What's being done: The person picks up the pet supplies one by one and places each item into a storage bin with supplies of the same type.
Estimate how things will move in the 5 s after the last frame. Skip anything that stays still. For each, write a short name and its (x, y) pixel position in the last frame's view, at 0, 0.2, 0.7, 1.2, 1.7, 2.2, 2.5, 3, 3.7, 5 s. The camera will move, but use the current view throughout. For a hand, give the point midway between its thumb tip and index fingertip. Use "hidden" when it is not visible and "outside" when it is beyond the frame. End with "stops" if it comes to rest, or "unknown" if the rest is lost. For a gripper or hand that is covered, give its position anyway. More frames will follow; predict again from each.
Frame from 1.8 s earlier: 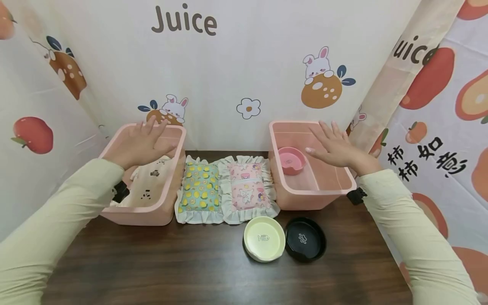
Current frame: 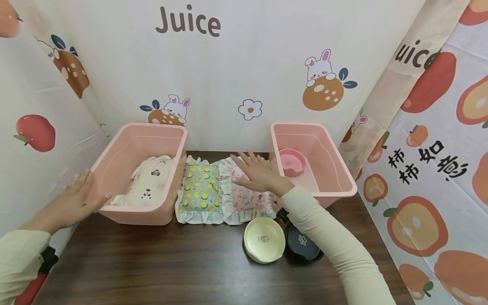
green lemon-print ruffled pillow: (201, 188) (201, 188) (201, 188) (201, 188) (201, 188) (201, 188) (200, 187) (200, 185) (200, 180) (201, 159)
right hand: (231, 168) (228, 170) (218, 174) (205, 180) (196, 185) (192, 194) (192, 195) (196, 193) (199, 185) (206, 162)

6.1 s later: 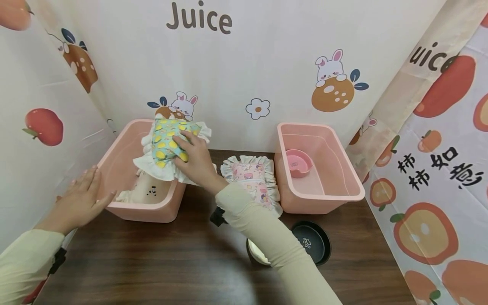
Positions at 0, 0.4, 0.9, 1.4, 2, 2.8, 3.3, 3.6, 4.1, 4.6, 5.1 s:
green lemon-print ruffled pillow: (174, 144) (157, 148) (144, 153) (147, 154) (150, 160) (155, 170) (155, 170) (155, 171) stops
right hand: (172, 147) (154, 151) (139, 157) (142, 155) (144, 156) (138, 196) (141, 190) (143, 192) (143, 193) (137, 180) (173, 157)

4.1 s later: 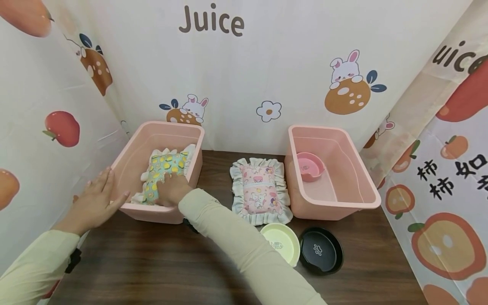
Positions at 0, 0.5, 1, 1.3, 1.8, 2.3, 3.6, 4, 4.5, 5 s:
pink patterned ruffled pillow: (260, 189) (260, 189) (260, 189) (260, 189) (260, 189) (260, 189) (259, 190) (257, 188) (251, 178) (239, 162)
right hand: (154, 194) (148, 181) (183, 159) (214, 159) (246, 175) (247, 185) (253, 187) (253, 185) (246, 176) (237, 160)

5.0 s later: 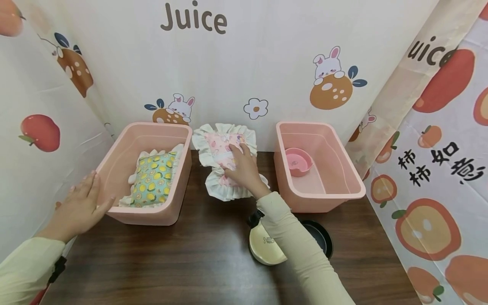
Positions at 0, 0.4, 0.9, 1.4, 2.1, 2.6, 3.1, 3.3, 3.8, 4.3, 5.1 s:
pink patterned ruffled pillow: (228, 160) (207, 150) (168, 149) (149, 156) (149, 169) (150, 169) (148, 165) (149, 169) stops
right hand: (226, 158) (205, 148) (167, 144) (145, 150) (141, 168) (144, 179) (141, 168) (141, 176) (138, 186) (145, 180) (141, 192)

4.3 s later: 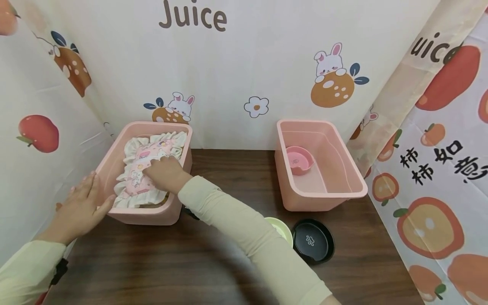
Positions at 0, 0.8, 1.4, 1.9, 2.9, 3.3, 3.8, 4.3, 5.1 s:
right hand: (145, 180) (141, 192) (140, 184) (149, 173) (269, 153) (310, 179) (331, 220) (315, 247) (285, 258)

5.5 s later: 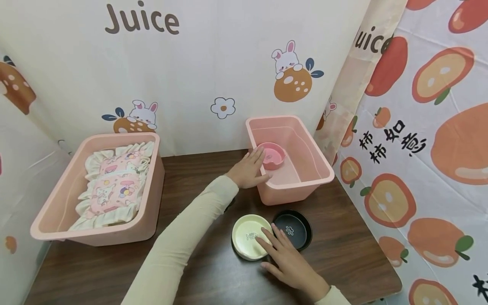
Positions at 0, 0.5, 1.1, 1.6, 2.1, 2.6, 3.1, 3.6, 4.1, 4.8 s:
pale yellow pet bowl: (252, 236) (252, 236) (252, 236) (253, 236) (256, 245) (273, 234) (293, 202) (299, 166) (292, 155) (283, 167)
right hand: (259, 254) (246, 258) (246, 260) (246, 260) (250, 270) (268, 262) (290, 229) (296, 186) (289, 169) (286, 179)

